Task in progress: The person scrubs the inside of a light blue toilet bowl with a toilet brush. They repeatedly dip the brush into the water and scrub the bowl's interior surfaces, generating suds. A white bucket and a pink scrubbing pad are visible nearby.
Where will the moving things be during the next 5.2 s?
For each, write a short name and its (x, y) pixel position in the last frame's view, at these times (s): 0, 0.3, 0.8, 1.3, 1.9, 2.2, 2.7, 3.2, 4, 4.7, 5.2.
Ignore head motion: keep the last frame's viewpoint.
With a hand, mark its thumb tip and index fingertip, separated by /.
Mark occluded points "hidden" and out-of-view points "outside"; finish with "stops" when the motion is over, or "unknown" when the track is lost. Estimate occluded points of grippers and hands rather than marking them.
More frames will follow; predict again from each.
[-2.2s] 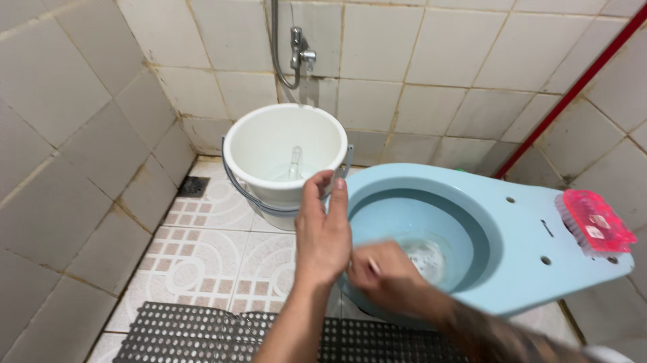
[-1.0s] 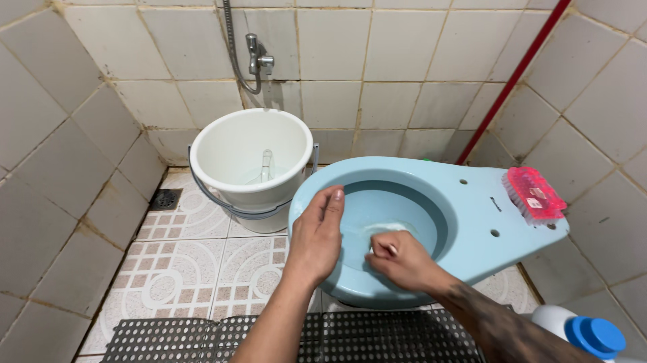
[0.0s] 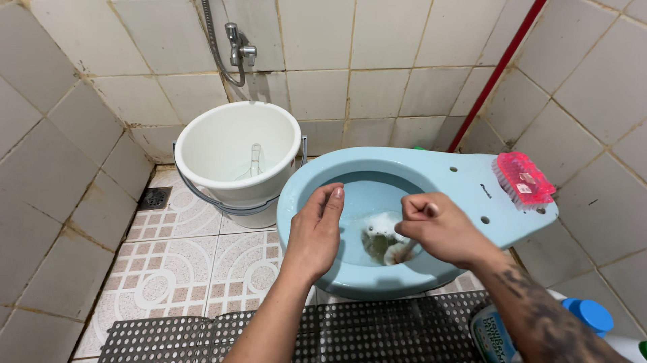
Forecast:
toilet brush with pink handle and white bristles: (402, 251) (402, 244) (405, 246) (402, 243) (423, 244) (402, 242) (398, 245) (410, 240) (425, 234) (413, 229) (411, 228)
right hand: (404, 231)/(433, 228) (400, 222)/(428, 227) (414, 225)/(442, 232) (402, 226)/(431, 226) (425, 214)/(458, 208) (405, 226)/(435, 225) (390, 233)/(415, 225) (408, 209)/(434, 212) (431, 193)/(454, 197) (409, 196)/(430, 198) (400, 190)/(419, 189)

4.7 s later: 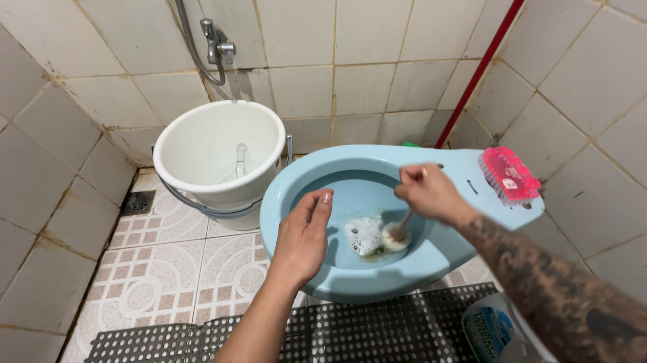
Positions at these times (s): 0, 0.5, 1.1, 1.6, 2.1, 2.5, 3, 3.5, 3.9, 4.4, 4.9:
toilet brush with pink handle and white bristles: (401, 226) (400, 225) (408, 197) (384, 176) (370, 175) (361, 182) (357, 178) (351, 188) (350, 200) (365, 217) (362, 220)
left hand: (324, 193)/(329, 193) (320, 193)/(325, 194) (315, 194)/(321, 193) (310, 190)/(317, 192) (307, 187)/(314, 189) (308, 186)/(316, 188) (311, 185)/(316, 185) (308, 182)/(314, 180) (305, 184)/(312, 185) (300, 185)/(308, 182) (296, 185)/(305, 180)
right hand: (397, 193)/(417, 194) (388, 186)/(407, 185) (401, 156)/(420, 156) (367, 127)/(380, 130) (352, 116)/(364, 118) (333, 125)/(342, 126) (325, 120)/(332, 121) (315, 130)/(324, 130) (313, 144)/(322, 144) (320, 169)/(331, 166) (311, 177)/(320, 173)

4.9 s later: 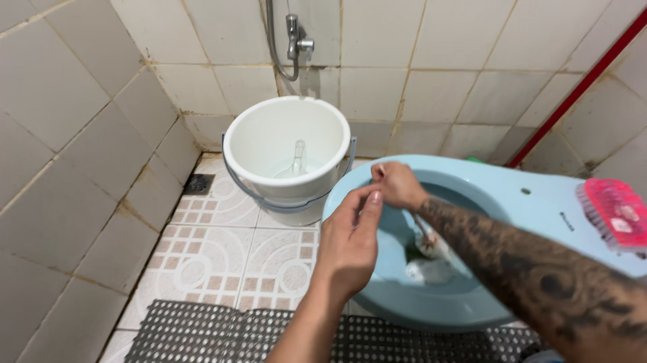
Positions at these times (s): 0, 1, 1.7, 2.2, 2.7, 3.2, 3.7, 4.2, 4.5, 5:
toilet brush with pink handle and white bristles: (427, 237) (419, 238) (395, 239) (422, 275) (465, 276) (473, 272) (495, 264) (497, 260) (467, 261) (462, 261)
left hand: (378, 195)/(382, 189) (353, 182)/(355, 186) (346, 180)/(350, 185) (349, 180)/(355, 183) (374, 196)/(375, 202) (383, 197)/(384, 204) (390, 200)/(390, 204) (389, 195)/(393, 186) (391, 194)/(397, 187) (397, 195)/(400, 186)
right hand: (375, 183)/(386, 179) (370, 190)/(385, 189) (377, 253)/(400, 254) (418, 234)/(448, 235) (459, 223)/(496, 223) (465, 219)/(498, 216) (492, 203)/(524, 204) (488, 192)/(517, 193) (477, 216)/(505, 223) (457, 223)/(481, 229)

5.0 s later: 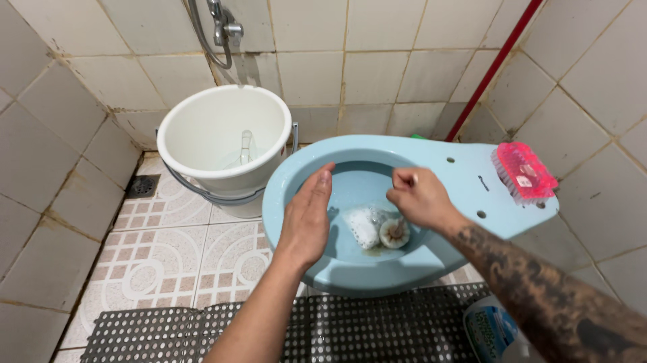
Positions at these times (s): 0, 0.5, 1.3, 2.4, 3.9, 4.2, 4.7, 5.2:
toilet brush with pink handle and white bristles: (397, 229) (397, 226) (424, 194) (391, 207) (361, 187) (348, 189) (331, 198) (337, 201)
left hand: (322, 173)/(332, 166) (324, 170)/(333, 163) (320, 173)/(330, 169) (304, 170)/(314, 166) (288, 162)/(300, 157) (287, 158)/(300, 152) (285, 158)/(301, 154) (272, 155)/(280, 147)
right hand: (391, 195)/(410, 197) (404, 183)/(424, 189) (429, 138)/(449, 141) (379, 139)/(393, 139) (326, 130)/(338, 129) (323, 126)/(333, 125) (300, 137)/(312, 136) (295, 147)/(306, 147)

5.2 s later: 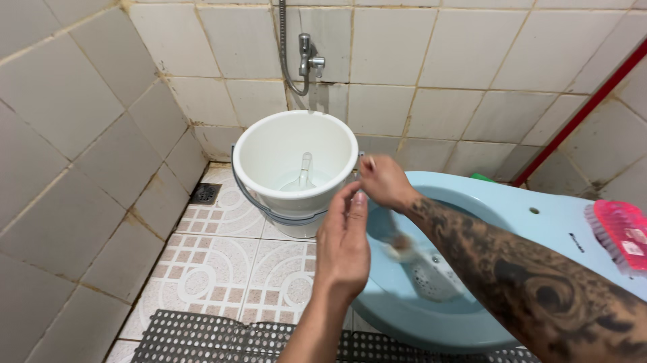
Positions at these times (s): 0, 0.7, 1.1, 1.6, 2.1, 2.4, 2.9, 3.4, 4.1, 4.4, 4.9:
toilet brush with pink handle and white bristles: (398, 238) (372, 218) (399, 273) (443, 278) (457, 296) (461, 290) (464, 287) (479, 294) (488, 300) (486, 290) (494, 286)
left hand: (357, 191)/(359, 180) (332, 199)/(336, 187) (339, 203)/(344, 191) (376, 208)/(379, 198) (413, 210)/(414, 204) (417, 211)/(415, 203) (415, 217)/(413, 209) (415, 218)/(412, 211) (413, 218)/(410, 210) (409, 217)/(408, 210) (406, 216)/(406, 210)
right hand: (360, 176)/(372, 178) (353, 230)/(367, 235) (381, 281)/(404, 281) (418, 288)/(447, 288) (446, 259)/(480, 257) (466, 272)/(499, 281) (459, 259)/(492, 266) (481, 245)/(517, 250) (482, 257)/(520, 260) (494, 243)/(528, 252) (489, 245)/(524, 252)

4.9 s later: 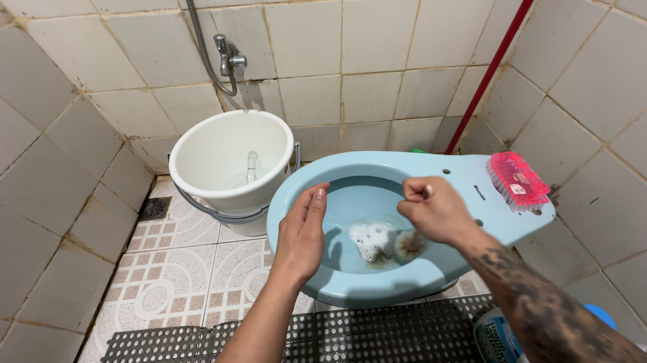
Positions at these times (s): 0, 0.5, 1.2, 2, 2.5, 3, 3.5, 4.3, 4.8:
toilet brush with pink handle and white bristles: (411, 240) (403, 196) (399, 226) (411, 201) (406, 203) (410, 203) (403, 193) (379, 190) (368, 193)
left hand: (317, 191)/(326, 188) (313, 192)/(323, 189) (304, 190)/(317, 188) (311, 190)/(319, 187) (314, 185)/(322, 184) (312, 185)/(320, 184) (312, 187)/(321, 185) (307, 185)/(317, 183) (308, 181)/(318, 180)
right hand: (404, 207)/(429, 206) (389, 211)/(408, 211) (384, 180)/(400, 178) (397, 145)/(409, 147) (384, 146)/(394, 149) (393, 140)/(407, 140) (382, 136)/(396, 136) (355, 138)/(365, 137) (341, 135)/(352, 135)

